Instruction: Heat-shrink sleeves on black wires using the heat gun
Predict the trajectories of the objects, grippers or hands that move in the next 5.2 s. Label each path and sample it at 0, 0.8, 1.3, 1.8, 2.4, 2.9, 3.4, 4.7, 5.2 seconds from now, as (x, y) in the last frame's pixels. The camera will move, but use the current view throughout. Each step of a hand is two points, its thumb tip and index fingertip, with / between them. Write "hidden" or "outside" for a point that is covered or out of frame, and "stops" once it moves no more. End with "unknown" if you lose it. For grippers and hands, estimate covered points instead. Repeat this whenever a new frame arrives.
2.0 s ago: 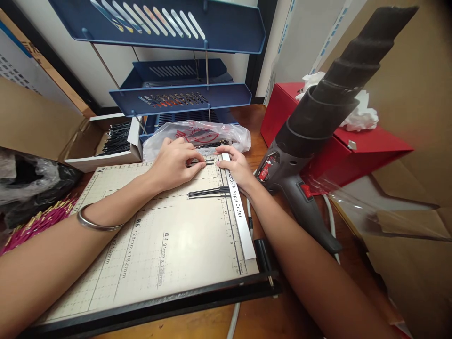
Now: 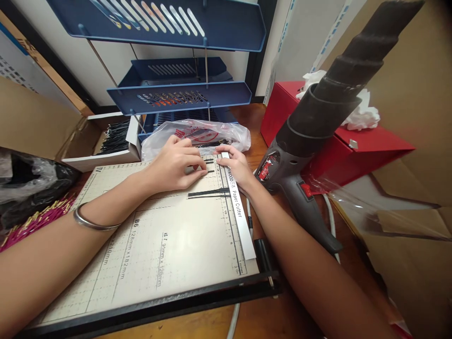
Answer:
left hand: (207, 171)/(203, 174) (203, 166)/(199, 169) (205, 166)/(200, 169) (205, 167)/(200, 169) (204, 166)/(200, 169) (205, 166)/(200, 169) (205, 165)/(199, 168) (219, 181)/(217, 185) (219, 186)/(215, 190)

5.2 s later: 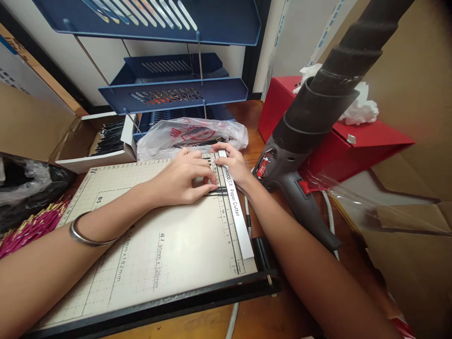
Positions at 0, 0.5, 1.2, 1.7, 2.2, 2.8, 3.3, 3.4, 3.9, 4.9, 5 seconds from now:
thin black wire with sleeve: (212, 186) (197, 179) (197, 181) (194, 176) (192, 171) stops
left hand: (216, 185)/(213, 189) (205, 177)/(203, 180) (205, 177)/(201, 180) (201, 173)/(200, 177) (201, 170)/(198, 174) stops
right hand: (214, 161)/(213, 147) (215, 161)/(213, 148) (219, 174)/(214, 147) (216, 173)/(214, 147) stops

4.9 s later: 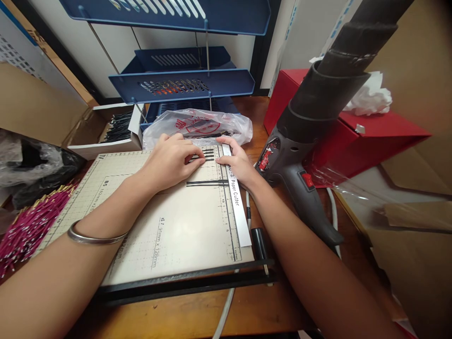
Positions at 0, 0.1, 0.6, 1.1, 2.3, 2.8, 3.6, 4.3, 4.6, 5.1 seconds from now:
thin black wire with sleeve: (197, 159) (197, 159) (207, 160) stops
thin black wire with sleeve: hidden hidden hidden (208, 181) (196, 166) (196, 166) (197, 165) (208, 165) stops
thin black wire with sleeve: hidden hidden hidden hidden (207, 183) (207, 183) (207, 183) (210, 183) (208, 184) (196, 171)
left hand: (204, 160)/(202, 164) (204, 159)/(201, 164) (211, 171)/(207, 175) (211, 179)/(210, 183) (201, 165)/(199, 169) (202, 164)/(200, 169) (203, 164)/(200, 168) (214, 180)/(212, 184) (212, 183)/(210, 188) (202, 169)/(201, 174)

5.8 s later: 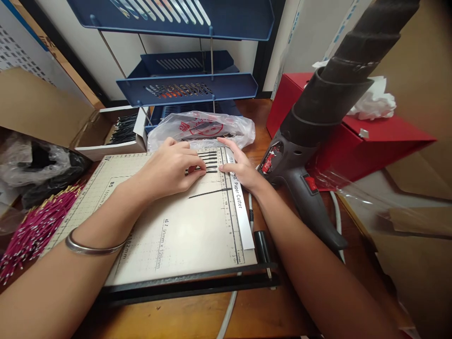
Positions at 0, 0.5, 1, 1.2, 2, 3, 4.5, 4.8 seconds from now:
thin black wire with sleeve: (210, 192) (210, 192) (210, 192) (210, 192) (210, 192) (206, 184) (200, 178) (200, 178)
left hand: (204, 170)/(202, 176) (205, 171)/(202, 175) (207, 170)/(203, 174) (207, 170)/(205, 175) (206, 170)/(204, 175) (211, 183)/(208, 187) (207, 177)/(204, 181) (206, 177)/(204, 181)
right hand: (218, 170)/(213, 140) (215, 173)/(213, 139) (216, 174)/(214, 139) (216, 174)/(214, 138) (217, 174)/(214, 138) (221, 171)/(215, 137) (218, 181)/(216, 138) (218, 181)/(215, 138)

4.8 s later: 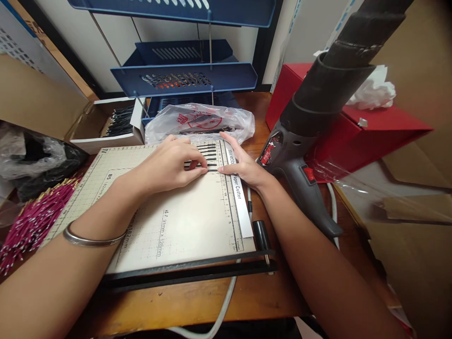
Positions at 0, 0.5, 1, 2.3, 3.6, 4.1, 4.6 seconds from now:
left hand: (205, 169)/(203, 174) (207, 169)/(205, 173) (206, 169)/(204, 173) (205, 143)/(205, 148) (207, 148)/(204, 153) (208, 148)/(204, 154) (208, 138)/(202, 143)
right hand: (217, 173)/(214, 131) (217, 172)/(214, 131) (217, 172)/(213, 132) (215, 145)/(217, 129) (215, 150)/(215, 129) (216, 149)/(214, 130) (215, 145)/(215, 131)

